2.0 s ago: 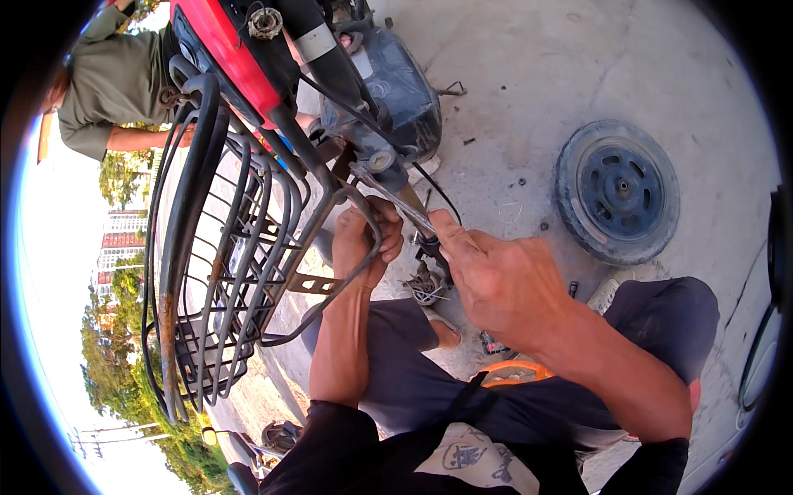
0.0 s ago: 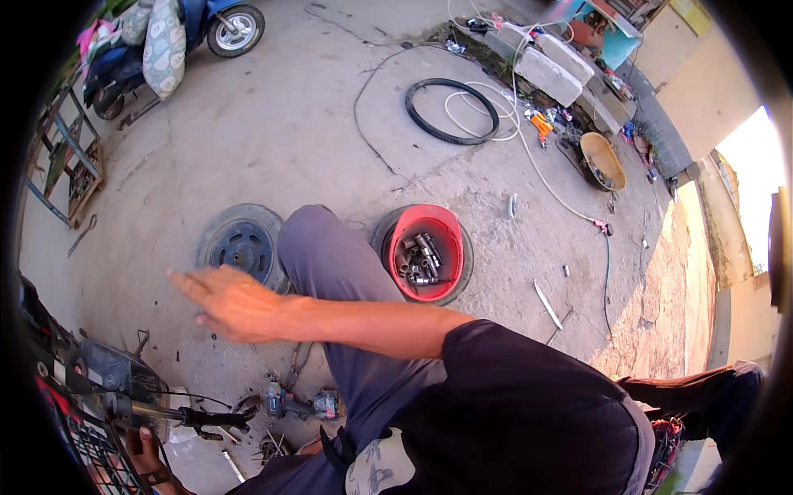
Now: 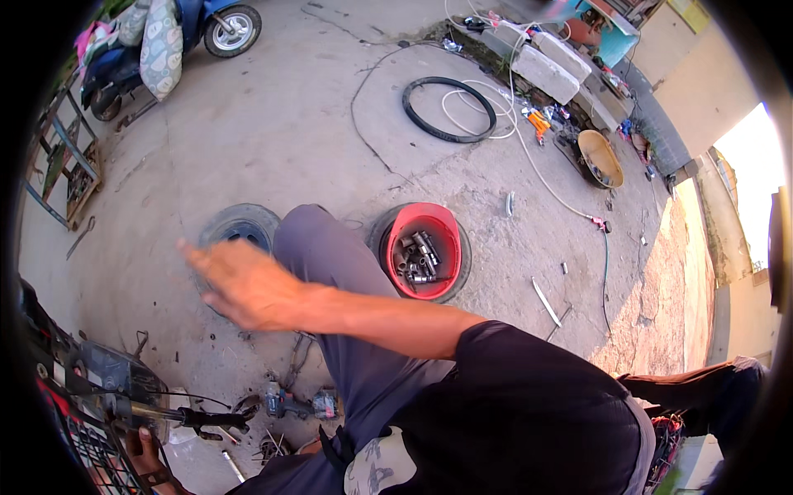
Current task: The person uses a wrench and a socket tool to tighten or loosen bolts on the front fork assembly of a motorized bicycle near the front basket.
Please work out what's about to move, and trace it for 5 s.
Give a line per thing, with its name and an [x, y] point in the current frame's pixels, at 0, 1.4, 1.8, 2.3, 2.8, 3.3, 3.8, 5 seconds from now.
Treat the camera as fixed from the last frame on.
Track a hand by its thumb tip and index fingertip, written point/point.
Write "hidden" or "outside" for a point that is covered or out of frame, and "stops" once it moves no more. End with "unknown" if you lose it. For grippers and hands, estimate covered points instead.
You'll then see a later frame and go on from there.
L-shaped socket wrench: hidden [308, 335] [308, 335] [308, 335] [298, 339] [289, 343] [279, 347] [169, 417]
short dark socket wrench: hidden [335, 390] [335, 390] [341, 388] [290, 355] [317, 386] stops
left hand: [141, 429]/[142, 428] [145, 416]/[153, 432] [146, 421]/[150, 431] [148, 422]/[157, 436] [144, 423]/[152, 432] [143, 424]/[148, 428] [143, 420]/[149, 426] [144, 414]/[142, 418]
right hand: [228, 295]/[207, 242] [257, 258]/[241, 258] [308, 370]/[307, 369] [337, 374]/[338, 374] [316, 345]/[317, 342] [316, 338]/[315, 337] [290, 346]/[286, 341] [187, 422]/[181, 414]

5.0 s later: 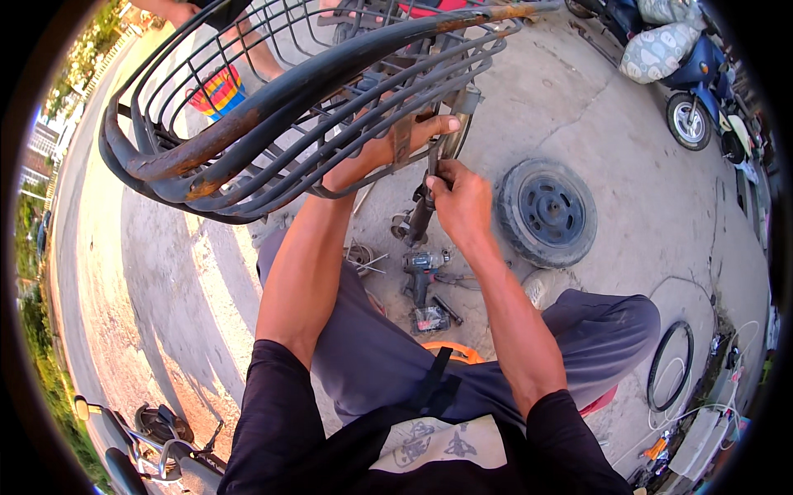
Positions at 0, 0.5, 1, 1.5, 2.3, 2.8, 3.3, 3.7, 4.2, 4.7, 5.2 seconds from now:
L-shaped socket wrench: [434, 155] [429, 155] [429, 162] [424, 160] [412, 146] [412, 150] [411, 150] [406, 148] [414, 152] [407, 153] [421, 156]
left hand: [453, 127]/[430, 117] [457, 127]/[427, 121] [447, 122]/[426, 135] [436, 125]/[425, 130] [567, 56]/[556, 0] [517, 13]/outside [532, 13]/[476, 6] [527, 15]/[477, 18] [516, 18]/[476, 25] [523, 16]/[482, 20] [522, 19]/[484, 25]
right hand: [433, 180]/[437, 171] [430, 166]/[434, 159] [426, 177]/[458, 156] [417, 178]/[452, 146] [414, 174]/[422, 165] [414, 177]/[422, 171] [417, 154]/[408, 176] [408, 153]/[397, 177] [414, 157]/[409, 191] [409, 156]/[402, 191] [428, 167]/[424, 196]

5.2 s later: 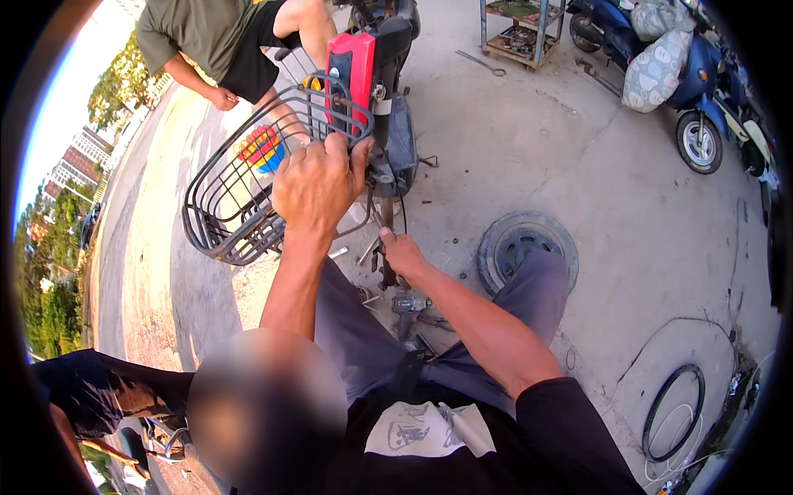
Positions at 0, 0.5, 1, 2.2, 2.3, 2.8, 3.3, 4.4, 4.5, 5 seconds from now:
L-shaped socket wrench: [379, 223] [398, 224] [398, 217] [386, 98] [377, 98] [392, 135] [402, 212] [398, 135] [397, 162] [404, 200]
right hand: [382, 231]/[388, 251] [402, 235]/[408, 231] [410, 229]/[412, 221] [370, 78]/[386, 74] [366, 85]/[383, 80] [387, 131]/[396, 127] [408, 220]/[420, 221] [395, 126]/[402, 125] [409, 156]/[417, 158] [416, 208]/[427, 199]

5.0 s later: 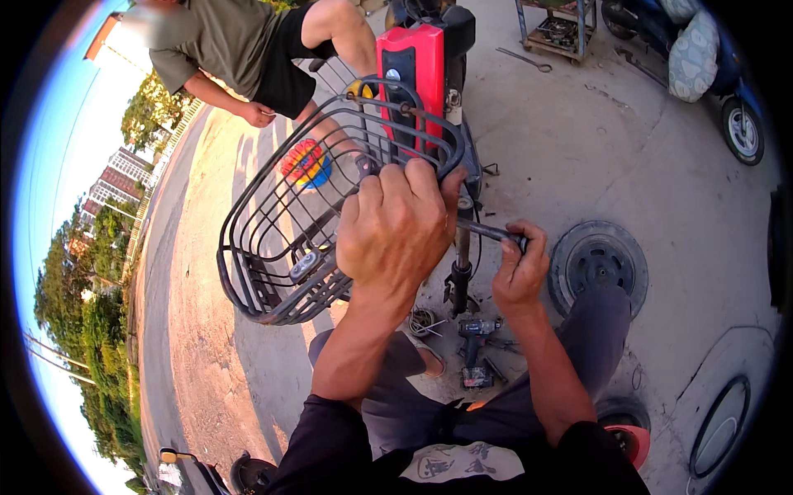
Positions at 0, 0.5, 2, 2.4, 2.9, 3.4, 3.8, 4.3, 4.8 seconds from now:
L-shaped socket wrench: [488, 231] [450, 118] [462, 110] [461, 114] [489, 193] [484, 249] [479, 195] [457, 129] [459, 134]
left hand: [454, 173]/[413, 196] [448, 170]/[407, 193] [442, 169]/[405, 192] [439, 169]/[404, 191] [440, 169]/[397, 199] [437, 167]/[384, 202] [437, 167]/[389, 200] [445, 165]/[403, 193] [442, 166]/[401, 193]
right hand: [503, 242]/[514, 229] [439, 130]/[456, 107] [452, 113]/[465, 112] [449, 114]/[461, 115] [482, 197]/[493, 189] [484, 281]/[510, 261] [461, 196]/[481, 184] [446, 128]/[465, 134] [457, 141]/[468, 139]

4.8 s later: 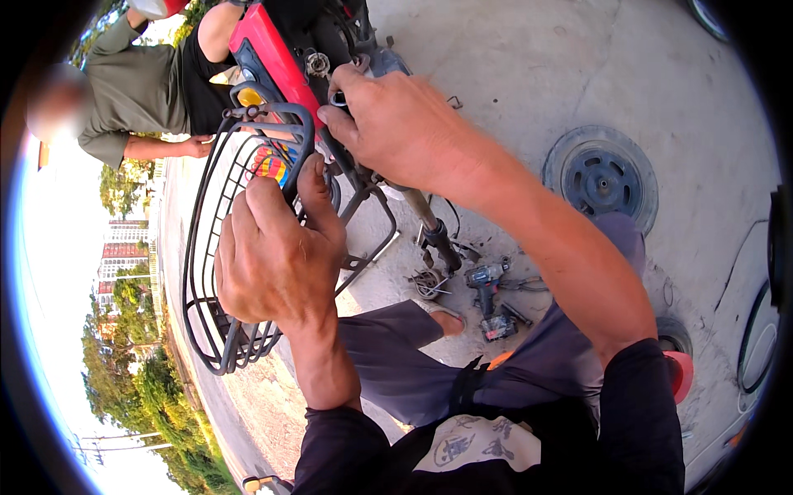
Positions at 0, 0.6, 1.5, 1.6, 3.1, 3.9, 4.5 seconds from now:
L-shaped socket wrench: [339, 101] [349, 107] [429, 101] [443, 122] [372, 185] [382, 172] [379, 174]
left hand: [316, 156]/[280, 212] [314, 155]/[282, 214] [314, 158]/[279, 210] [315, 158]/[279, 210] [315, 153]/[278, 207] [379, 214]/[406, 216] [385, 198]/[390, 230]
right hand: [337, 112]/[357, 100] [339, 125]/[361, 106] [433, 72]/[452, 78] [431, 102]/[454, 106] [376, 175]/[388, 169] [378, 175]/[401, 178] [381, 171]/[402, 178]

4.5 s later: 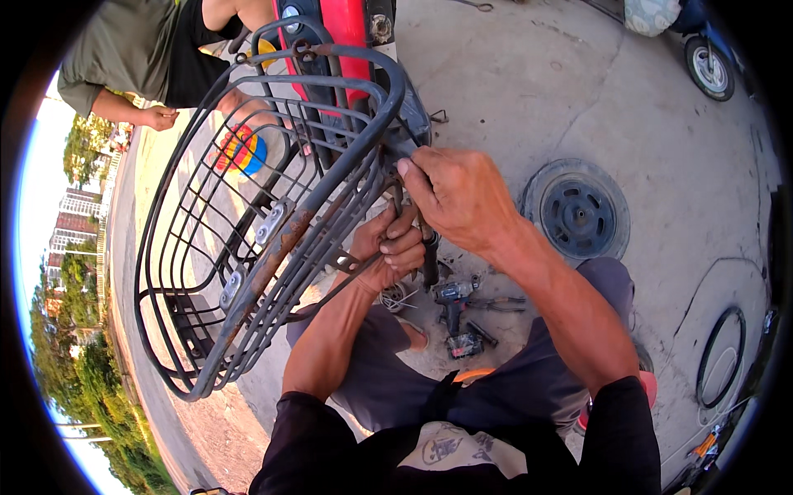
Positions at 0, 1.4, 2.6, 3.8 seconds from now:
L-shaped socket wrench: [403, 167] [481, 150] [445, 161] [405, 182]
left hand: [390, 198]/[391, 233] [458, 283]/[453, 276] [397, 166]/[401, 154] [373, 192]/[405, 222]
right hand: [408, 165]/[426, 177] [501, 148]/[482, 166] [463, 186]/[450, 178] [411, 174]/[413, 156]

